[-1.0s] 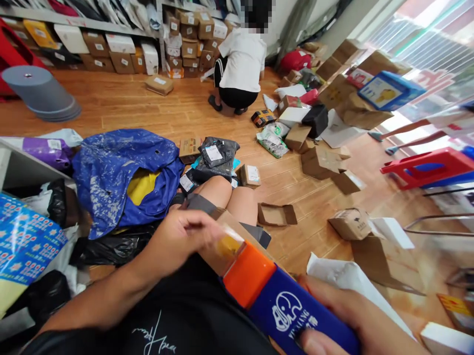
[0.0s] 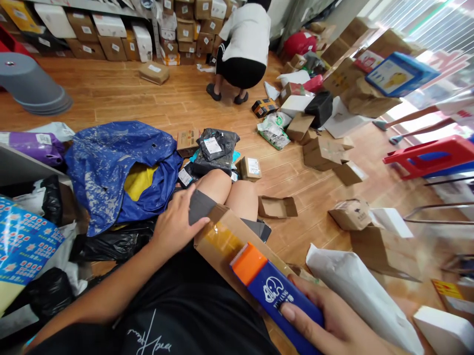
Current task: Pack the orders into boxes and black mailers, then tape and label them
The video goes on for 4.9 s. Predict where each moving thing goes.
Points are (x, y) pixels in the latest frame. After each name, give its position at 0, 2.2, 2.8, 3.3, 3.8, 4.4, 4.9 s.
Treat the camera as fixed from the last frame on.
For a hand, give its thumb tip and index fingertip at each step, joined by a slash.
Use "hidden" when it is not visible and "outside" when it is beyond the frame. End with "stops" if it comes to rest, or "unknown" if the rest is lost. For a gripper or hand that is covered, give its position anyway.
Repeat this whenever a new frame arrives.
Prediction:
blue and orange tape dispenser: (273, 291) (363, 354) (367, 300) (319, 257) (467, 278) (453, 235) (306, 152)
long brown cardboard box: (236, 254) (335, 299) (293, 228) (251, 212) (444, 260) (352, 168) hidden
left hand: (204, 215)/(199, 198) (259, 285)/(309, 250) (227, 221)/(274, 193) (261, 258)/(296, 211) (351, 281)/(441, 197) (268, 196)/(243, 49) unknown
right hand: (284, 307)/(283, 314) outside (390, 322)/(365, 312) (334, 269)/(314, 264) outside/(418, 273) outside/(409, 232) (340, 142)/(295, 166)

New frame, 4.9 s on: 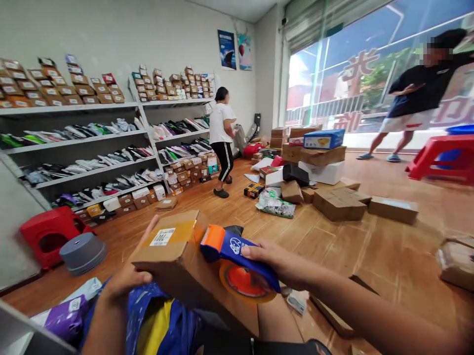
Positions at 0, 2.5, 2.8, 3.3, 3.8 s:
blue and orange tape dispenser: (238, 259) (368, 305) (370, 315) (449, 307) (369, 265)
long brown cardboard box: hidden (247, 288) (231, 285) (252, 268) (224, 250)
right hand: (241, 252)/(247, 269) (377, 309)/(379, 324) (378, 320)/(372, 330) outside/(447, 322) (390, 252)/(368, 267)

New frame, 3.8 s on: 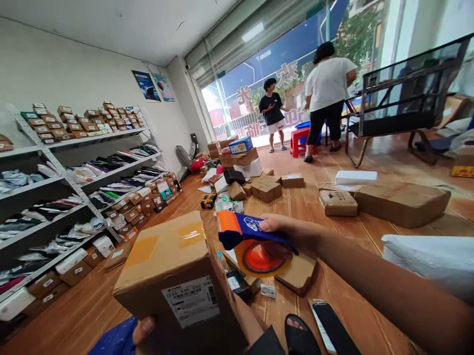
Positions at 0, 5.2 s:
long brown cardboard box: (178, 286) (227, 272)
left hand: (145, 321)/(182, 269) (195, 270)/(196, 272)

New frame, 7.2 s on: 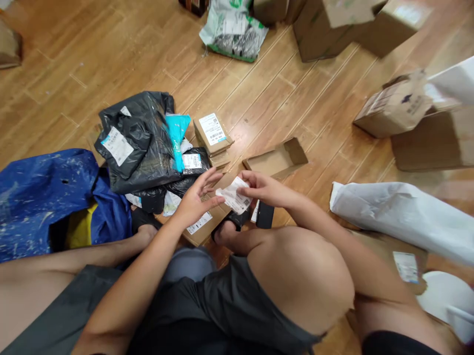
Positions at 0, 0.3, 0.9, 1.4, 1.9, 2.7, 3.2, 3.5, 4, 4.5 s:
white shipping label with blue stripe: (236, 195) (218, 242) (177, 282) (185, 237) (175, 250) (149, 277) (156, 280) (176, 263) (175, 281) (184, 270)
left hand: (221, 199)/(212, 170) (219, 232)/(213, 232) (170, 267)/(170, 259) (167, 228)/(171, 229) (174, 235)/(175, 232) (169, 257)/(172, 240) (174, 262)/(178, 232) (178, 276)/(193, 262) (181, 277)/(188, 270) (173, 280)/(189, 284)
right hand: (235, 190)/(236, 186) (225, 226)/(229, 227) (164, 292)/(170, 260) (185, 243)/(191, 246) (174, 270)/(184, 251) (182, 260)/(188, 251) (183, 262)/(194, 257) (183, 273)/(188, 265) (178, 280)/(186, 274) (184, 280)/(186, 274)

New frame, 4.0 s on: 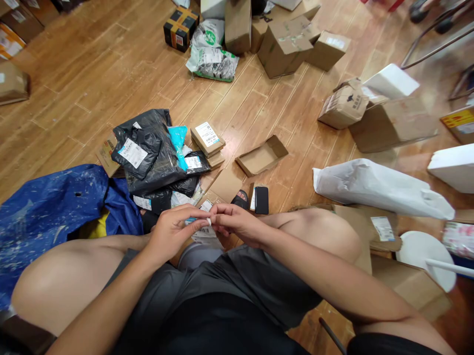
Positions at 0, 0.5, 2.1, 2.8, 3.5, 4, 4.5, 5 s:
white shipping label with blue stripe: (205, 225) (209, 222) (203, 213) stops
left hand: (209, 221)/(214, 217) (202, 231)/(216, 225) (190, 213)/(189, 212) (191, 213)/(189, 213) (190, 212)/(189, 212) (191, 211)/(189, 212) stops
right hand: (208, 220)/(211, 223) (211, 226)/(211, 227) (214, 205)/(213, 209) (212, 207)/(213, 209) (212, 206)/(214, 211) (212, 205)/(215, 211) (212, 206)/(216, 211) (213, 208)/(219, 214)

